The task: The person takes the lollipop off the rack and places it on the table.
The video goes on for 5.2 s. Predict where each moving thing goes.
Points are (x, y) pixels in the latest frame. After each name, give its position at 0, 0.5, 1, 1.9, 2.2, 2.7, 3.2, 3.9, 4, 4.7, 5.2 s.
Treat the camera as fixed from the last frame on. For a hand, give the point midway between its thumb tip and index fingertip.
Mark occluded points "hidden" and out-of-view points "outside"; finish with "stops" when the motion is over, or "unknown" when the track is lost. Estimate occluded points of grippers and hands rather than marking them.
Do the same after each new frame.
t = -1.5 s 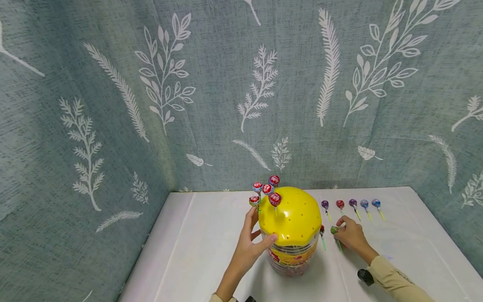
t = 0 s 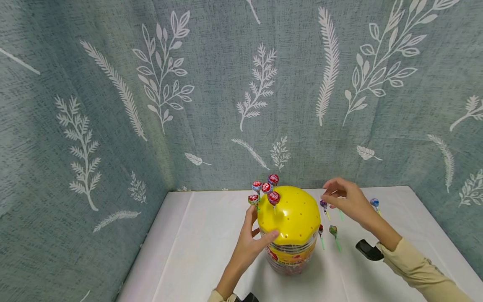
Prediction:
purple lollipop: (273, 180) (273, 180) (273, 180) (273, 180) (273, 180) (279, 170) (294, 170) (318, 170) (320, 172) (332, 182) (336, 192)
right hand: (315, 193) (304, 181) (287, 172) (265, 180) (263, 182) (270, 172) (284, 170) (306, 171) (309, 172) (321, 182) (325, 190)

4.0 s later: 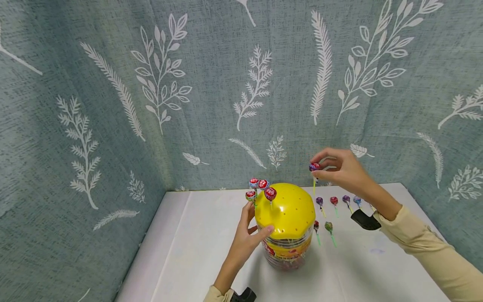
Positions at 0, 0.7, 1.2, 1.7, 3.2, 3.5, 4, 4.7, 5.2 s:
purple lollipop: (315, 169) (327, 178) (331, 188) (334, 195) (342, 212) (342, 213) (342, 218) (341, 223) (343, 223)
right hand: (304, 169) (315, 178) (319, 186) (323, 194) (330, 209) (331, 211) (331, 216) (332, 222) (334, 222)

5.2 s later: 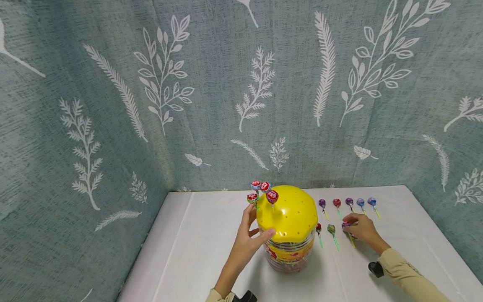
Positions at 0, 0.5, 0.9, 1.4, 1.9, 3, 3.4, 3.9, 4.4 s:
right hand: (336, 225) (337, 223) (340, 216) (331, 201) (320, 193) (288, 194) (273, 198) (264, 200) (263, 198)

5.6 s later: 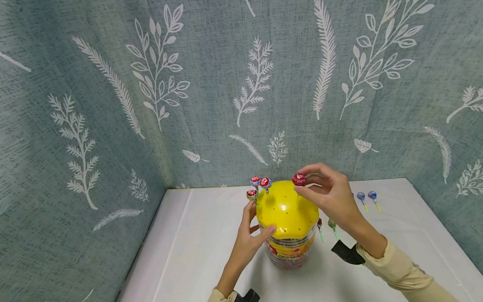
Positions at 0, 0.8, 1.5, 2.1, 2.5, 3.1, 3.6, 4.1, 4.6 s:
red lollipop: (299, 181) (318, 182) (335, 186) (348, 195) (355, 201) (360, 208) (362, 213) (365, 219) (364, 221)
right hand: (290, 182) (309, 183) (325, 186) (337, 193) (344, 197) (349, 204) (351, 211) (355, 219) (354, 219)

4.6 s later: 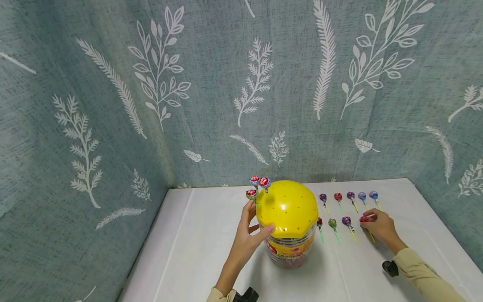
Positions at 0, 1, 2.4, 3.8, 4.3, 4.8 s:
right hand: (355, 219) (357, 207) (319, 188) (266, 181) (253, 186) (257, 180)

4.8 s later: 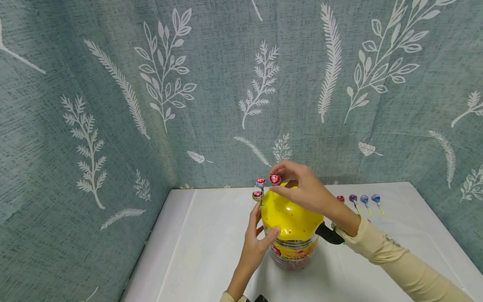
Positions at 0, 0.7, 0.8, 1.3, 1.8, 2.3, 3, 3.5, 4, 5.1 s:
blue lollipop with red top: (275, 180) (291, 177) (295, 177) (311, 178) (328, 183) (343, 191) (366, 202) (377, 210) (382, 219) (382, 226)
right hand: (264, 182) (280, 179) (284, 178) (301, 180) (317, 184) (331, 192) (353, 200) (363, 205) (369, 216) (372, 212)

